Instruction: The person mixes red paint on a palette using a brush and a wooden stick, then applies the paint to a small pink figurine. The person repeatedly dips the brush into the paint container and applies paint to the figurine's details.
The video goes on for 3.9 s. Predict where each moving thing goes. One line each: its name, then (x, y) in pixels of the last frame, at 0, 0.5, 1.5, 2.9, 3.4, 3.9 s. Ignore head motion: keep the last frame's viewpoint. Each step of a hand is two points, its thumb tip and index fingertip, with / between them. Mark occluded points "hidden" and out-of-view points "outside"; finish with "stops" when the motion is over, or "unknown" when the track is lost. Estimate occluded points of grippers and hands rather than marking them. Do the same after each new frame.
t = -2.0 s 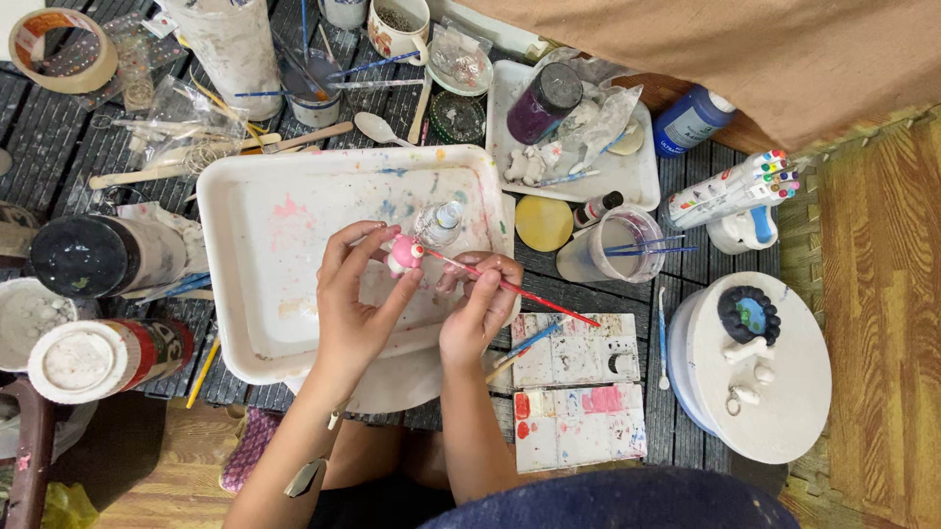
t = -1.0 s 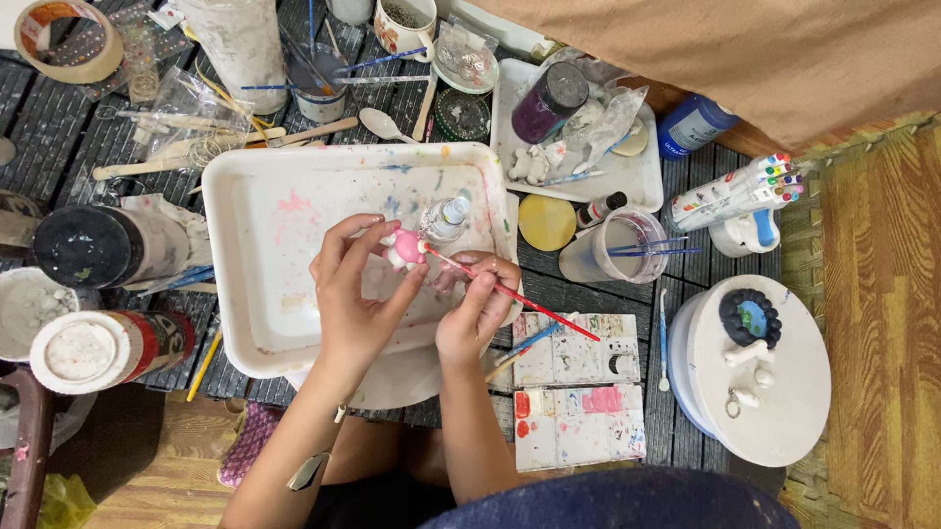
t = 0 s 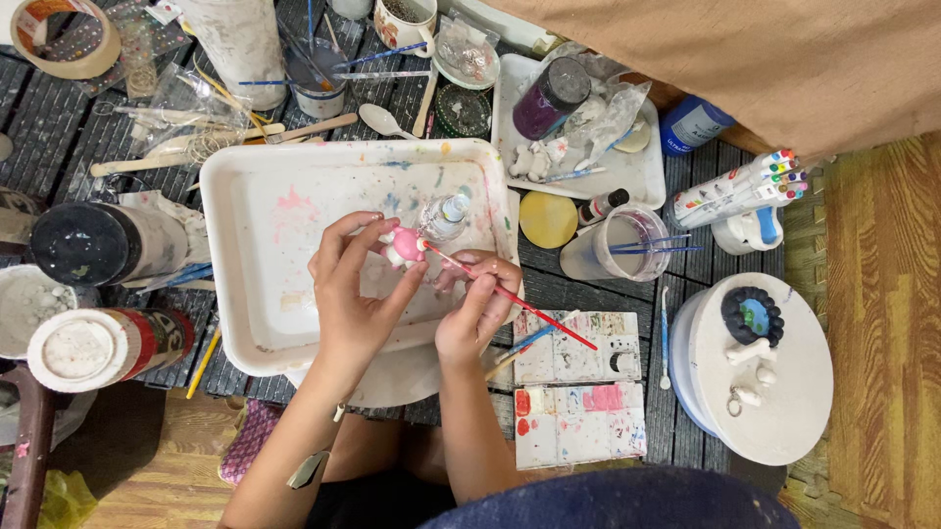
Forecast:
left hand: (422, 268)/(391, 224) (423, 268)/(394, 224) (424, 269)/(394, 225) (398, 260)/(406, 234) (387, 254)/(410, 237) (398, 265)/(408, 240)
right hand: (488, 278)/(478, 270) (485, 281)/(480, 269) (485, 280)/(480, 268) (483, 276)/(475, 265) (466, 268)/(473, 259) (461, 271)/(473, 261)

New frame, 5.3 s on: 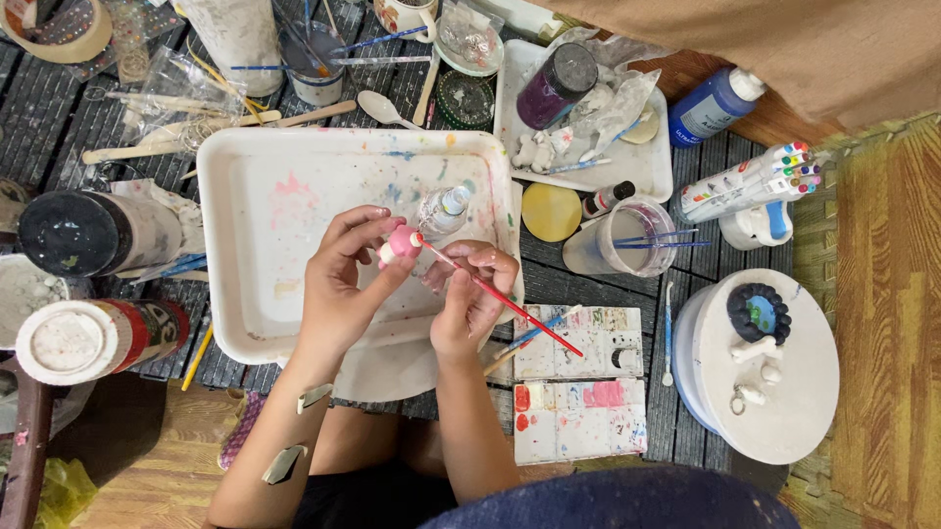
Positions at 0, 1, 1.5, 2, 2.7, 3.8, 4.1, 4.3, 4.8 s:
thin red paintbrush: (503, 298) (503, 296) (508, 289) (510, 287) (508, 285) (506, 297) (507, 296) (509, 296) (600, 410)
left hand: (406, 266)/(396, 224) (405, 263)/(400, 228) (405, 264)/(403, 230) (406, 265)/(402, 230) (405, 265)/(404, 232) (398, 259)/(407, 233) (398, 258)/(408, 234) (393, 256)/(407, 239) (374, 234)/(404, 235)
right hand: (462, 271)/(474, 259) (463, 269)/(476, 257) (473, 267)/(483, 259) (470, 264)/(477, 256) (471, 263)/(479, 257) (465, 270)/(477, 264) (466, 268)/(475, 262) (476, 271)/(486, 263) (565, 385)/(571, 382)

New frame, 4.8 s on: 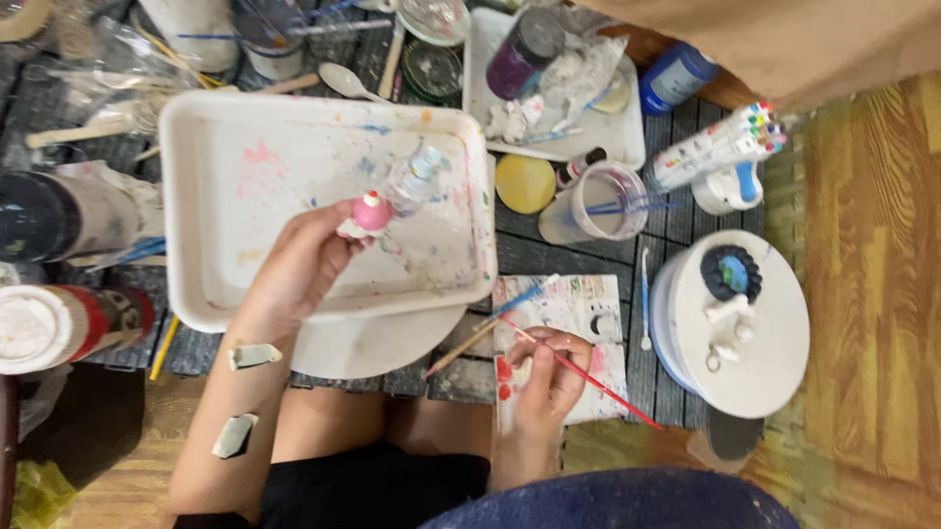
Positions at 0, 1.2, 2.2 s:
thin red paintbrush: (579, 372) (582, 377) (493, 210)
left hand: (341, 205)/(373, 206) (339, 202)/(368, 202) (361, 215)/(388, 205)
right hand: (544, 349)/(550, 346) (537, 346)/(541, 341) (443, 195)/(439, 193)

